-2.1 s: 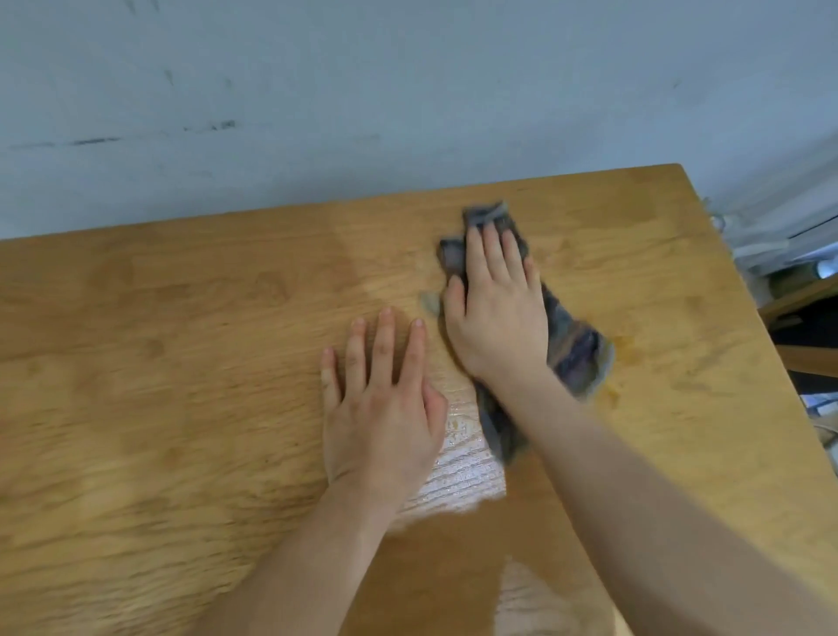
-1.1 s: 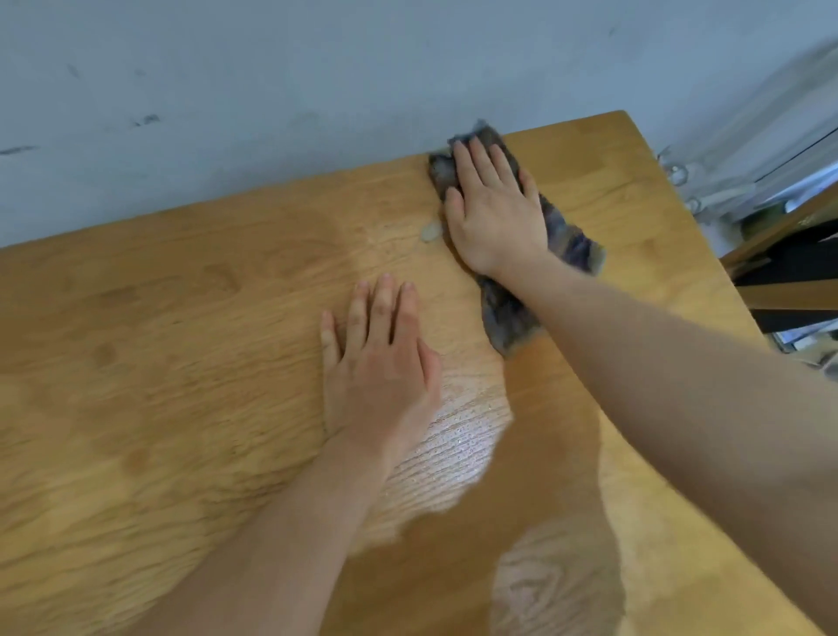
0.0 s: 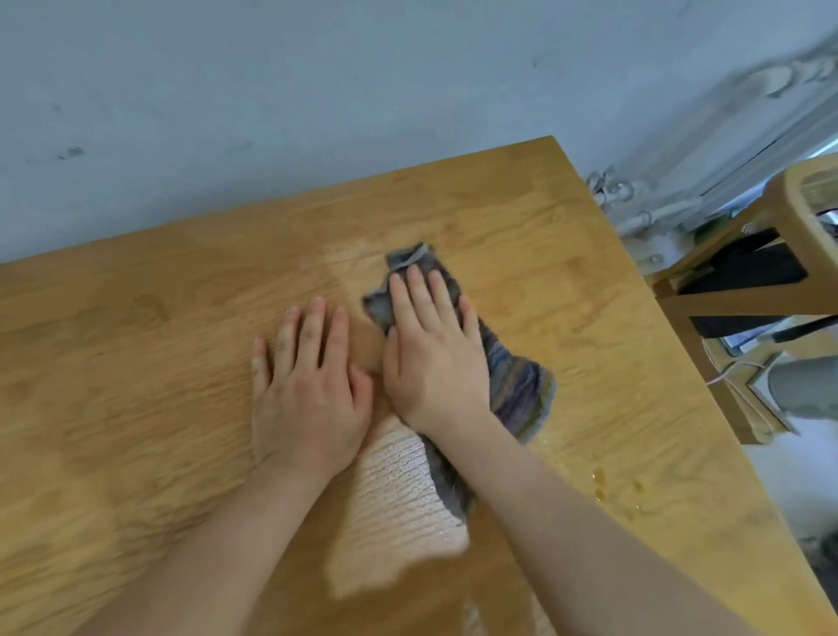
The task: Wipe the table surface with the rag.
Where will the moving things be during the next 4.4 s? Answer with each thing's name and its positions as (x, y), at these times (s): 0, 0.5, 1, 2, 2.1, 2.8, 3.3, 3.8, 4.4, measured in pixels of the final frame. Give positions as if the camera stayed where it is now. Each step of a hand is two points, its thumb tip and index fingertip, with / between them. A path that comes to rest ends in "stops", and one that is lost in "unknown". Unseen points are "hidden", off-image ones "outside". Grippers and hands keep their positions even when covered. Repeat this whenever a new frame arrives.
gray striped rag: (461, 378) (477, 346) (531, 236) (522, 240) (535, 226) (555, 211) (612, 317) (642, 354) (666, 437)
left hand: (352, 366)/(335, 313) (390, 347)/(378, 297) (437, 300)/(415, 256) (433, 303)/(409, 257) (432, 303)/(408, 256) (433, 304)/(408, 259) (488, 353)/(468, 305) (511, 387)/(501, 333) (515, 455)/(504, 394)
right hand: (397, 327)/(402, 277) (416, 292)/(422, 243) (491, 179)/(513, 144) (464, 195)/(469, 152) (478, 177)/(485, 139) (513, 168)/(525, 135) (549, 277)/(548, 234) (599, 302)/(604, 259) (620, 371)/(644, 329)

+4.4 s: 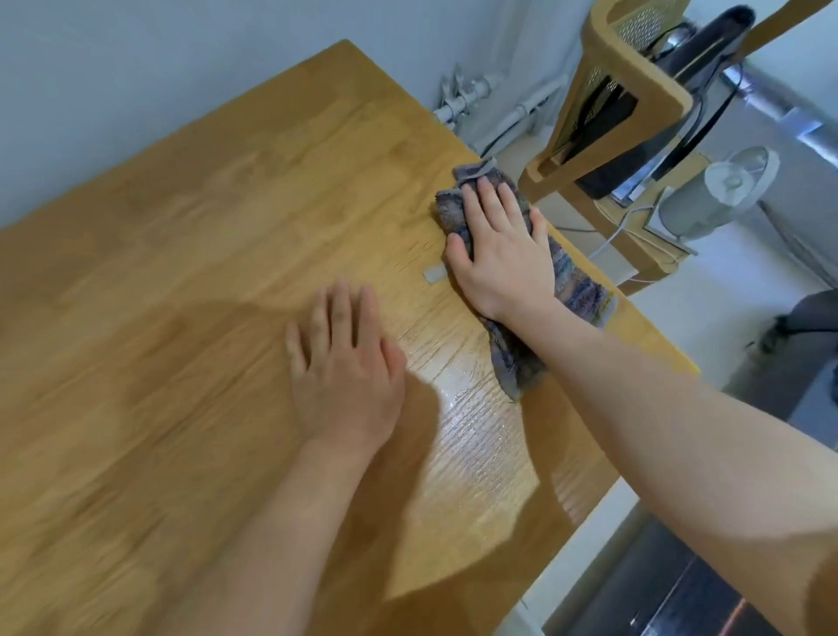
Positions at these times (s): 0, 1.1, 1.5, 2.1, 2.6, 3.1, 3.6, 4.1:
gray striped rag: (521, 275) (620, 347) (604, 402) (641, 376) (634, 389) (622, 359) (531, 280) (496, 232)
left hand: (379, 335)/(358, 288) (486, 379)/(468, 329) (483, 379)/(469, 325) (481, 381)/(468, 328) (484, 385)/(468, 332) (489, 388)/(485, 338) (436, 226)/(439, 210) (426, 210)/(417, 189)
right hand: (459, 231)/(475, 188) (589, 259)/(589, 281) (564, 388)/(593, 339) (629, 289)/(623, 326) (642, 340)/(643, 330) (581, 287)/(575, 274) (556, 209)/(550, 210) (470, 180)/(497, 207)

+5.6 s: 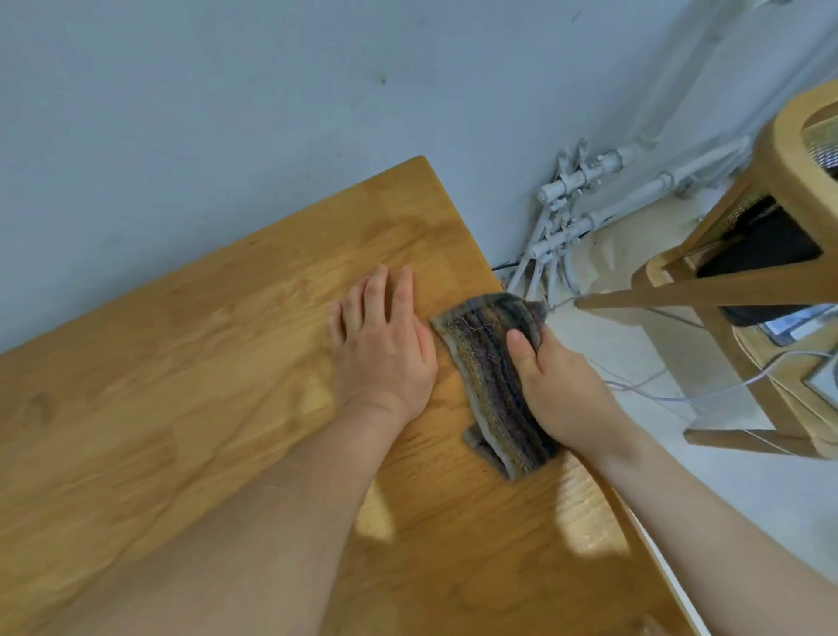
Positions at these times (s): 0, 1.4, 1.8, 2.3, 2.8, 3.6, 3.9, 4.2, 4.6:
gray striped rag: (498, 380) (615, 606) (636, 626) outside outside outside outside outside outside
left hand: (413, 315)/(401, 270) (416, 331)/(401, 291) (589, 635)/(580, 537) outside/(593, 568) outside outside outside outside outside
right hand: (511, 332)/(514, 339) (634, 572)/(656, 619) (639, 552)/(665, 617) outside outside outside outside outside outside

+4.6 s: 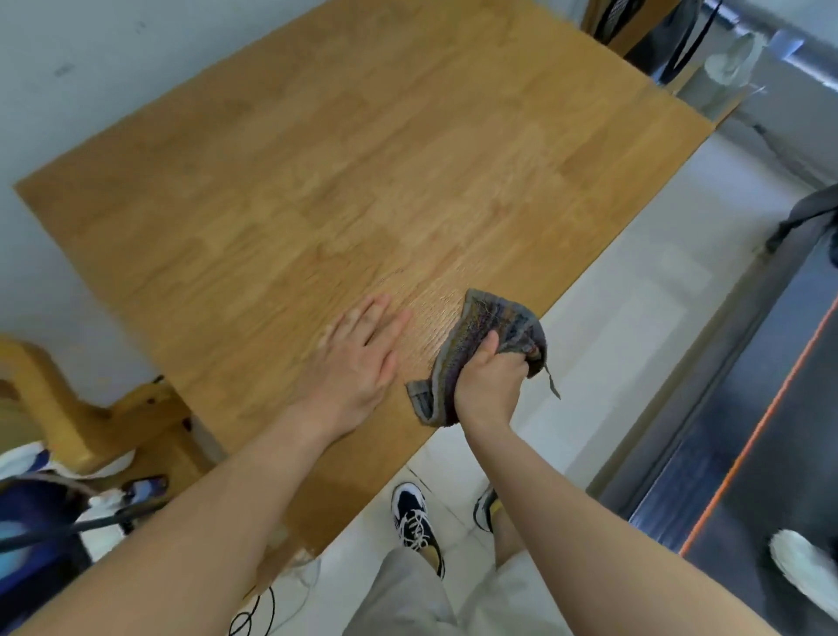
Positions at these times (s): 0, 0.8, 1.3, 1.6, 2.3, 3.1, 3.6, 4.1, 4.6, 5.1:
gray striped rag: (477, 351) (392, 438) (317, 578) (225, 502) (234, 462) (153, 353) (16, 198) (8, 184) (163, 186) (165, 194)
left hand: (396, 350)/(405, 308) (332, 386)/(328, 344) (251, 424)/(272, 450) (208, 453)/(209, 448) (262, 455)/(205, 453) (170, 346)/(152, 347) (27, 194)/(37, 205) (20, 181)/(32, 194) (153, 177)/(122, 147) (112, 231)/(89, 225)
right hand: (496, 332)/(507, 349) (414, 418)/(418, 423) (322, 523)/(326, 548) (202, 481)/(190, 490) (281, 418)/(273, 370) (201, 274)/(191, 241) (206, 278)/(199, 244) (205, 279)/(201, 247) (142, 168)/(144, 145) (150, 207)/(124, 185)

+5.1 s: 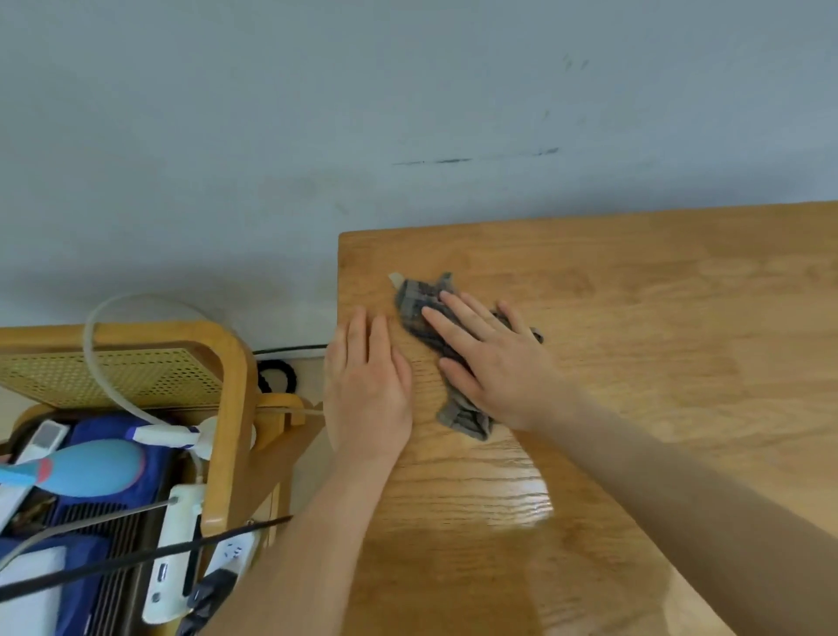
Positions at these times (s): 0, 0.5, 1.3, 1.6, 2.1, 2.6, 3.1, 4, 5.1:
gray striped rag: (461, 349) (477, 270) (591, 242) (464, 250) (632, 240) (754, 234) (756, 253) (750, 241) outside
left hand: (392, 349)/(375, 320) (405, 319)/(374, 283) (407, 317)/(376, 282) (421, 319)/(396, 273) (499, 315)/(465, 274) (614, 316)/(570, 270) (611, 318)/(573, 273) (772, 325)/(731, 289) (775, 322)/(733, 278)
right hand: (441, 358)/(431, 310) (463, 261)/(465, 230) (549, 204)/(567, 234) (399, 214)/(416, 231) (578, 199)/(581, 225) (708, 194)/(705, 220) (733, 212)/(721, 212) (711, 219)/(702, 222) outside

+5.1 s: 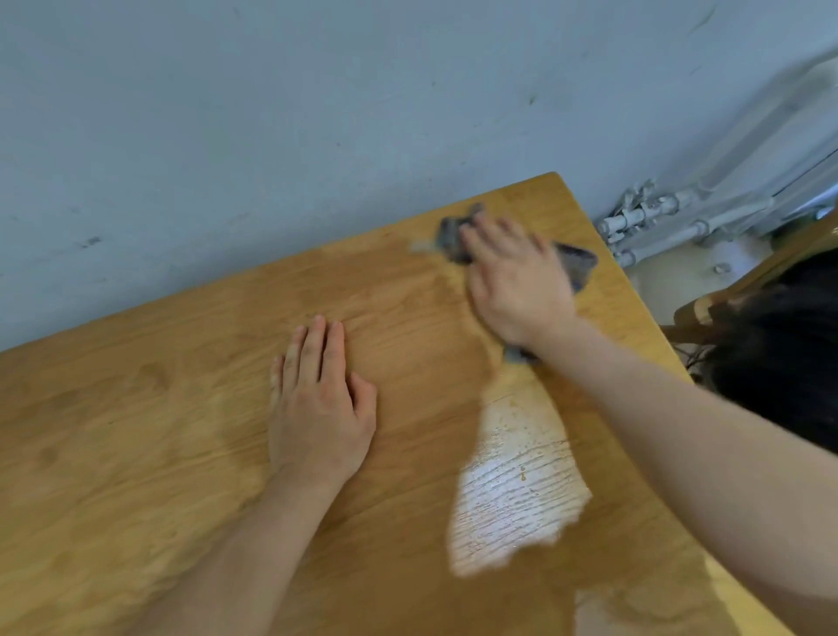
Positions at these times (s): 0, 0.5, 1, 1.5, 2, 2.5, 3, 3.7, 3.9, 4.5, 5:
gray striped rag: (516, 275) (378, 344) (230, 418) (64, 531) (96, 584) (297, 535) (516, 564) outside outside outside outside
left hand: (356, 374)/(332, 327) (278, 451)/(277, 404) (78, 592)/(69, 528) (16, 627)/(22, 615) outside/(16, 598) (33, 629)/(23, 592) outside outside outside outside outside
right hand: (472, 266)/(468, 228) (333, 349)/(320, 311) (183, 431)/(177, 388) (1, 566)/outside (32, 619)/(38, 549) (246, 552)/(254, 482) (467, 576)/(458, 501) outside/(554, 593) outside outside outside

